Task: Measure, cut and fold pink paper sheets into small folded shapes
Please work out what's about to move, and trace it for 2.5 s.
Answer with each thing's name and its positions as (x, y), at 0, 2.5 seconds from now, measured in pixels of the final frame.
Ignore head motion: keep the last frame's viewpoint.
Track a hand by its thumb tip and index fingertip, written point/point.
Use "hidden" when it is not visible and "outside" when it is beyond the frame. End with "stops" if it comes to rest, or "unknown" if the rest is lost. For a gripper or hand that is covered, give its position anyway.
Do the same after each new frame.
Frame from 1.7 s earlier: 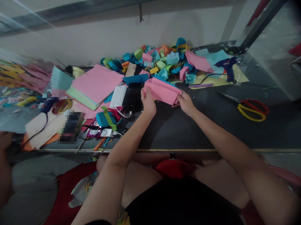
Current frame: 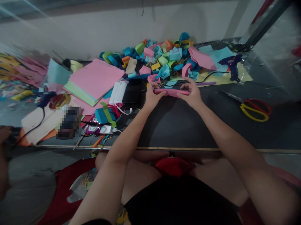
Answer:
folded pink paper bundle: (171, 92) (169, 81)
left hand: (168, 92)/(159, 86) (162, 92)/(164, 92)
right hand: (176, 95)/(181, 78) (169, 75)/(166, 83)

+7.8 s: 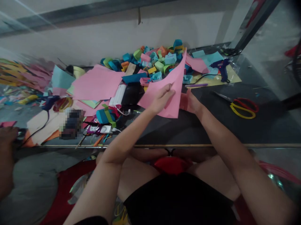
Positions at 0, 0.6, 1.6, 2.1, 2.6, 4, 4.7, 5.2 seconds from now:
large pink paper sheet: (167, 94) (173, 95) (170, 126) (171, 112) (171, 102) (176, 122) (176, 119) (176, 119)
blue paper template strip: (135, 77) (135, 77) (135, 77) (135, 77) (135, 77) (139, 63) (174, 92) (166, 87)
left hand: (176, 88)/(168, 94) (156, 83)/(157, 87) (164, 111)/(161, 112) (162, 89)/(159, 80) (152, 86)/(150, 86) (137, 63)/(134, 68) (169, 95)/(168, 96) (160, 94)/(161, 86)
right hand: (186, 86)/(173, 96) (177, 93)/(180, 89) unknown

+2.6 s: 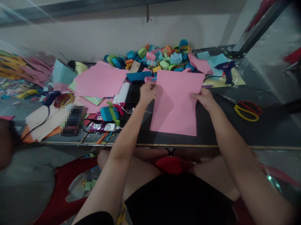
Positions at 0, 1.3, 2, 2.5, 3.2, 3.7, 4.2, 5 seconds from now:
large pink paper sheet: (176, 102) (180, 121) (181, 119) (181, 119) (177, 116) (183, 120) (180, 120) (179, 119)
blue paper template strip: (139, 76) (145, 61) (179, 92) (171, 87) (165, 85) (166, 86) (169, 86) (160, 78)
left hand: (156, 85)/(154, 85) (142, 61)/(139, 66) (173, 95)/(173, 95) (164, 93)/(166, 85) (176, 103)/(172, 96) (184, 110)/(185, 105) (171, 96)/(172, 93) (165, 93)/(160, 82)
right hand: (188, 94)/(189, 91) (184, 107)/(184, 94) (185, 98)/(178, 97) (180, 89)/(175, 88) (173, 88)/(167, 81) (183, 96)/(180, 89) (181, 98)/(178, 91) (175, 94)/(171, 93)

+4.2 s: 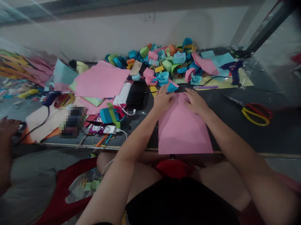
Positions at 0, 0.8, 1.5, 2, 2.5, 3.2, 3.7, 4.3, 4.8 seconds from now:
blue paper template strip: (172, 88) (163, 79) (163, 79) (162, 78) (161, 79) (161, 78) (160, 78) (162, 86) (162, 86)
light blue paper strip: hidden (171, 85) (171, 85) (172, 85) (173, 85) (184, 92) (182, 91) (162, 74) (162, 73)
left hand: (174, 98)/(175, 94) (168, 95)/(162, 83) (170, 96)/(163, 83) (172, 96)/(163, 83) (172, 97)/(162, 82) (173, 97)/(161, 82) (172, 97)/(162, 82) (172, 98)/(172, 93) (149, 86)/(141, 82)
right hand: (184, 100)/(181, 92) (178, 96)/(174, 95) (169, 89)/(176, 87) (168, 82)/(174, 84) (175, 85)/(175, 86) (190, 92)/(186, 90) (188, 89)/(187, 88) (171, 83)/(168, 72) (174, 104)/(171, 95)

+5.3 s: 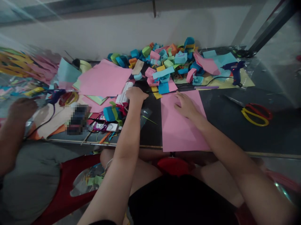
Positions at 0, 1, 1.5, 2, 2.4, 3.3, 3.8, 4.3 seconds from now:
black phone: (141, 89) (142, 98) stops
small pink paper strip: hidden (138, 82) (141, 83) (135, 73) (165, 83) (182, 88) stops
left hand: (150, 96)/(136, 89) (145, 106)/(138, 104) (140, 79)/(131, 79) (136, 69)/(133, 72) (164, 81)/(165, 88) (135, 96)/(124, 85) (131, 87)/(119, 77) (126, 89)/(119, 73)
right hand: (175, 104)/(172, 95) (174, 104)/(172, 95) (175, 104)/(172, 97) (174, 104)/(171, 97) (177, 97)/(173, 94) (183, 94)/(185, 87) (182, 95)/(185, 88) (181, 96)/(183, 89)

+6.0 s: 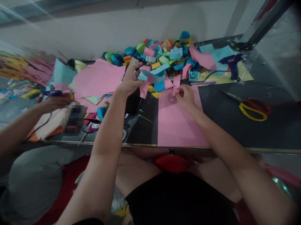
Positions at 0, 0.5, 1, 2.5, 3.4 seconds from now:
wide light blue paper scrap: (150, 77) (156, 76) (180, 87) (171, 82) (172, 83)
small pink paper strip: (143, 89) (161, 93) hidden (157, 95) (154, 97)
left hand: (146, 83)/(141, 64) (157, 75)/(155, 77) unknown
right hand: (177, 94)/(177, 90) (172, 93)/(177, 78) (182, 87)/(181, 87) (180, 77)/(181, 69) (178, 80)/(174, 80)

